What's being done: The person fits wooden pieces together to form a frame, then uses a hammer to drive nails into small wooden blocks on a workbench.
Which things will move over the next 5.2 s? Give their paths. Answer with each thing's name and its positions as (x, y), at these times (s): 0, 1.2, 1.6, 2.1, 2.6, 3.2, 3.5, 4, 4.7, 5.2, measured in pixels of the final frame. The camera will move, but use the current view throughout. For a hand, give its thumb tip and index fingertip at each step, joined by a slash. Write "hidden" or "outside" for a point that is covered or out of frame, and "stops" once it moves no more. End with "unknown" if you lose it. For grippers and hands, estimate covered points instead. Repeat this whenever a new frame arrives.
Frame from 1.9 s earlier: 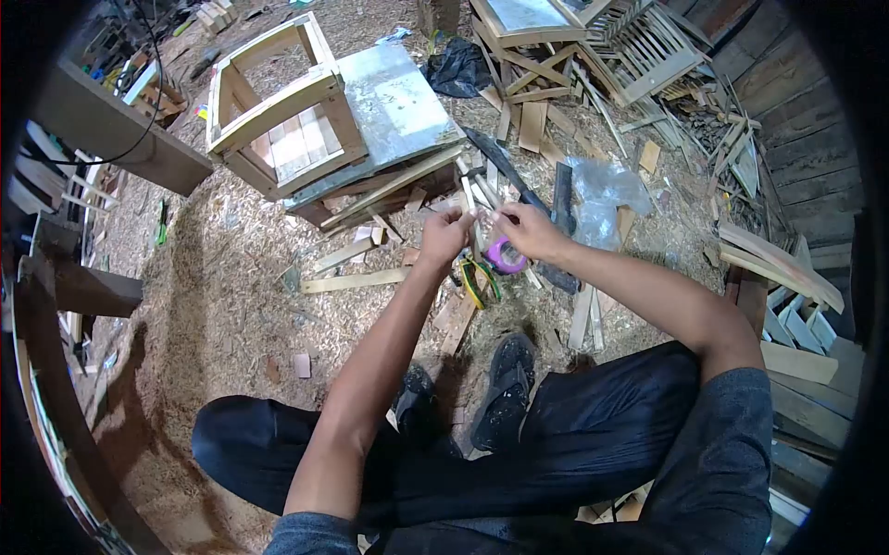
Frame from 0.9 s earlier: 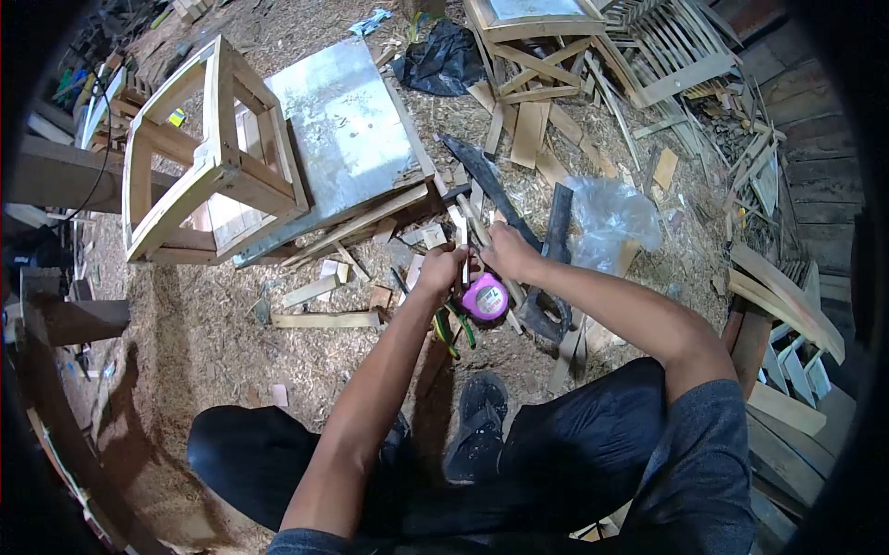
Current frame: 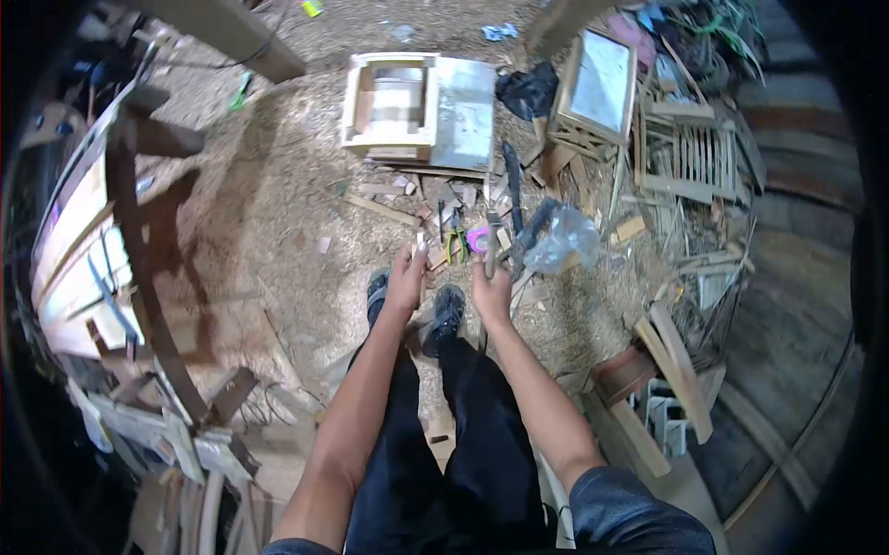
wooden-handled hammer: (489, 271) (210, 460) (161, 451) (158, 442) (159, 446) (161, 444) (159, 446) (159, 444) (157, 440) (144, 453)
short wooden strip: (420, 246) (217, 490) (175, 475) (168, 455) (167, 454) (166, 452) (166, 453) (167, 452) (168, 452) (164, 469)
short wooden strip: (424, 246) (215, 487) (174, 473) (168, 453) (167, 452) (166, 451) (166, 452) (166, 450) (168, 451) (163, 468)
left hand: (422, 243)/(428, 256) (212, 486)/(213, 482) (173, 472)/(176, 474) (170, 458)/(170, 457) (173, 459)/(172, 456) (171, 456)/(170, 456) (170, 457)/(170, 455) (172, 456)/(171, 455) (170, 454)/(172, 455) (162, 468)/(164, 469)
right hand: (473, 254)/(474, 273) (209, 466)/(211, 460) (165, 457)/(165, 450) (162, 445)/(160, 438) (163, 448)/(160, 441) (165, 446)/(160, 442) (161, 446)/(157, 442) (163, 445)/(159, 440) (162, 446)/(160, 442) (146, 458)/(149, 457)

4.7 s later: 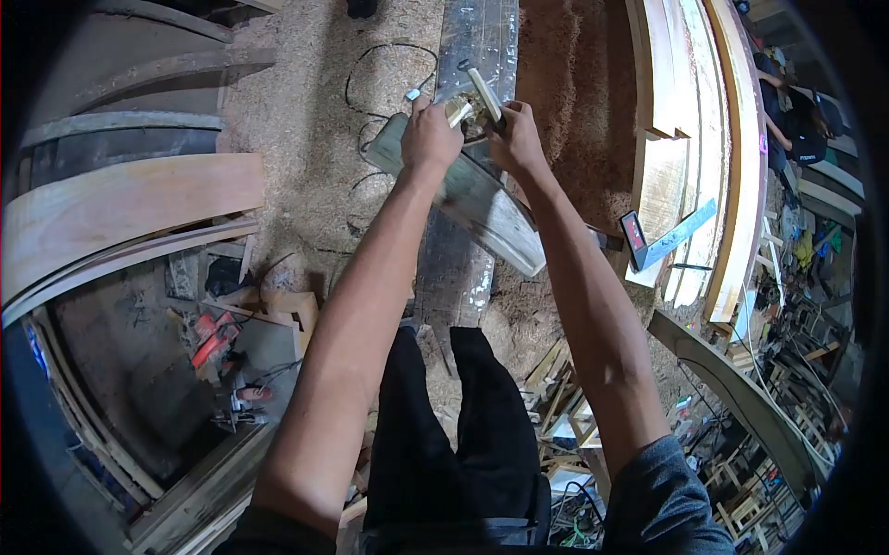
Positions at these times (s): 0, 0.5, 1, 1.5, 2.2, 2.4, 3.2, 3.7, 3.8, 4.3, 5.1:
wooden-handled hammer: (500, 125) (539, 161) (533, 171) (520, 177) (504, 133) (491, 120) (485, 121) (502, 126) (505, 126) (519, 130) (514, 134)
short wooden strip: (457, 112) (449, 112) (457, 142) (451, 142) (439, 119) (443, 117) (442, 115) (435, 113) (427, 114) (442, 119) (453, 137)
short wooden strip: (461, 115) (455, 114) (464, 142) (458, 142) (444, 121) (448, 119) (449, 116) (442, 113) (434, 113) (449, 120) (460, 137)
left hand: (456, 122)/(446, 114) (456, 111)/(448, 107) (494, 128)/(493, 128) (487, 130)/(486, 130) (447, 118)/(437, 112) (451, 122)/(441, 116) (455, 123)/(445, 115) (451, 115)/(438, 112) (444, 113)/(434, 115) (459, 128)/(453, 123) (480, 125)/(477, 126)
right hand: (482, 123)/(485, 111) (512, 120)/(512, 136) (511, 137)/(504, 144) (496, 135)/(490, 147) (493, 133)/(493, 116) (482, 125)/(483, 107) (473, 126)/(482, 112) (486, 127)/(491, 117) (491, 128)/(495, 118) (500, 121)/(506, 115) (491, 115)/(486, 116)

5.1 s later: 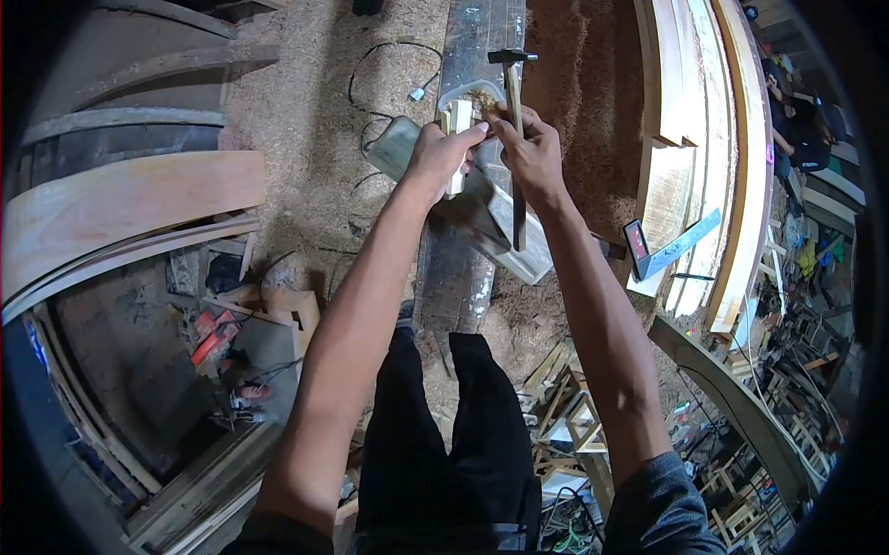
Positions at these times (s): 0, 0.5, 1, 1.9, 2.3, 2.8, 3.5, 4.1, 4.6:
wooden-handled hammer: (518, 142) (548, 166) (561, 351) (506, 487) (502, 493) (554, 487) (578, 456) (559, 432) (549, 392)
wooden stool frame: (588, 426) (588, 426) (588, 426) (588, 426) (588, 426) (588, 426) (600, 429) (571, 388) (563, 352)
short wooden strip: (456, 143) (469, 140) (525, 299) (511, 464) (525, 464) (591, 452) (605, 415) (561, 374) (553, 342)
short wooden strip: (463, 143) (476, 141) (528, 304) (511, 465) (524, 464) (590, 452) (604, 416) (560, 375) (553, 342)
left hand: (483, 131)/(480, 131) (498, 132)/(493, 142) (537, 311)/(539, 297) (541, 461)/(526, 456) (526, 469)/(520, 465) (588, 457)/(585, 452) (602, 423)/(604, 415) (557, 380)/(565, 373) (549, 350)/(556, 342)
right hand: (494, 121)/(490, 122) (523, 129)/(520, 139) (554, 316)/(544, 311) (521, 473)/(517, 468) (515, 481)/(514, 478) (568, 478)/(566, 475) (587, 450)/(581, 450) (567, 421)/(564, 419) (556, 382)/(554, 381)

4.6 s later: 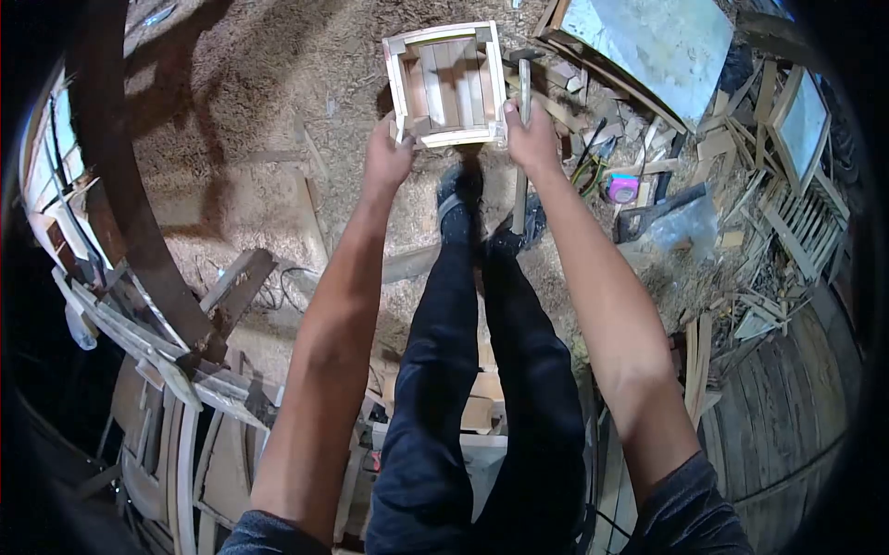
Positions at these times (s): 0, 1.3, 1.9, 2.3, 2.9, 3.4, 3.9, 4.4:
wooden-handled hammer: (524, 136) (697, 130) (696, 133) (708, 123) stops
wooden stool frame: (446, 86) (466, 107) stops
short wooden strip: (399, 129) (657, 31) (634, 63) (644, 44) (653, 37) (653, 55) (642, 50) (637, 43)
short wooden strip: (401, 129) (660, 35) (635, 67) (649, 49) (662, 45) (661, 59) (651, 55) (640, 50)
left hand: (416, 136)/(409, 114) (691, 49)/(664, 36) (641, 72)/(655, 57) (643, 60)/(654, 43) (660, 63)/(662, 37) (676, 77)/(679, 50) (670, 74)/(665, 51) (672, 61)/(662, 42)
right hand: (509, 108)/(514, 107) (673, 63)/(667, 65) (669, 81)/(668, 83) (688, 82)/(696, 75) (678, 84)/(677, 79) (686, 87)/(688, 81) (675, 88)/(675, 78) (666, 82)/(668, 78)

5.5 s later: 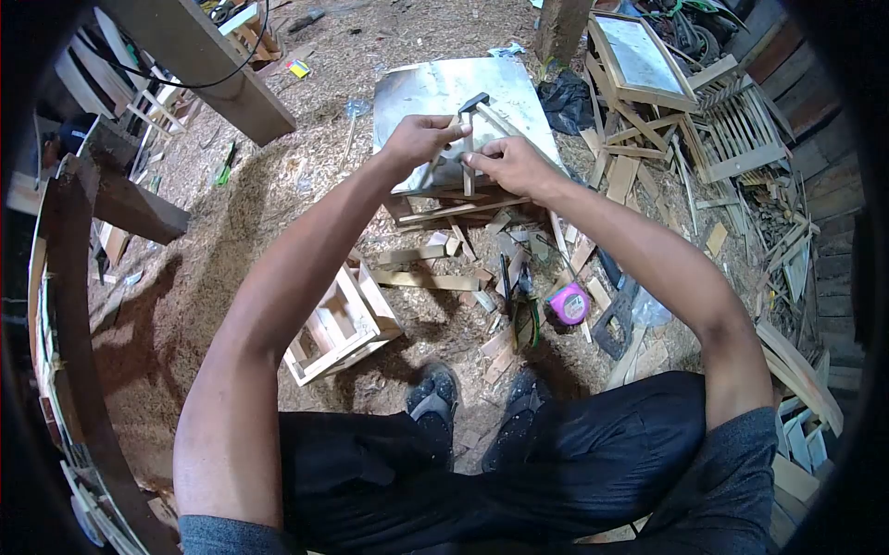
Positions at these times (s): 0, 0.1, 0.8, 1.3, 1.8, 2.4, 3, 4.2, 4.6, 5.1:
left hand: (469, 129)/(464, 137) (462, 138)/(454, 142) (449, 141)/(443, 139) (452, 140)/(443, 137) (456, 141)/(445, 139) (454, 140)/(452, 137) stops
right hand: (465, 153)/(471, 164) (474, 160)/(489, 174) (486, 157)/(496, 159) (485, 161)/(498, 158) (478, 164)/(492, 161) (481, 164)/(492, 161) (483, 160)/(494, 157) stops

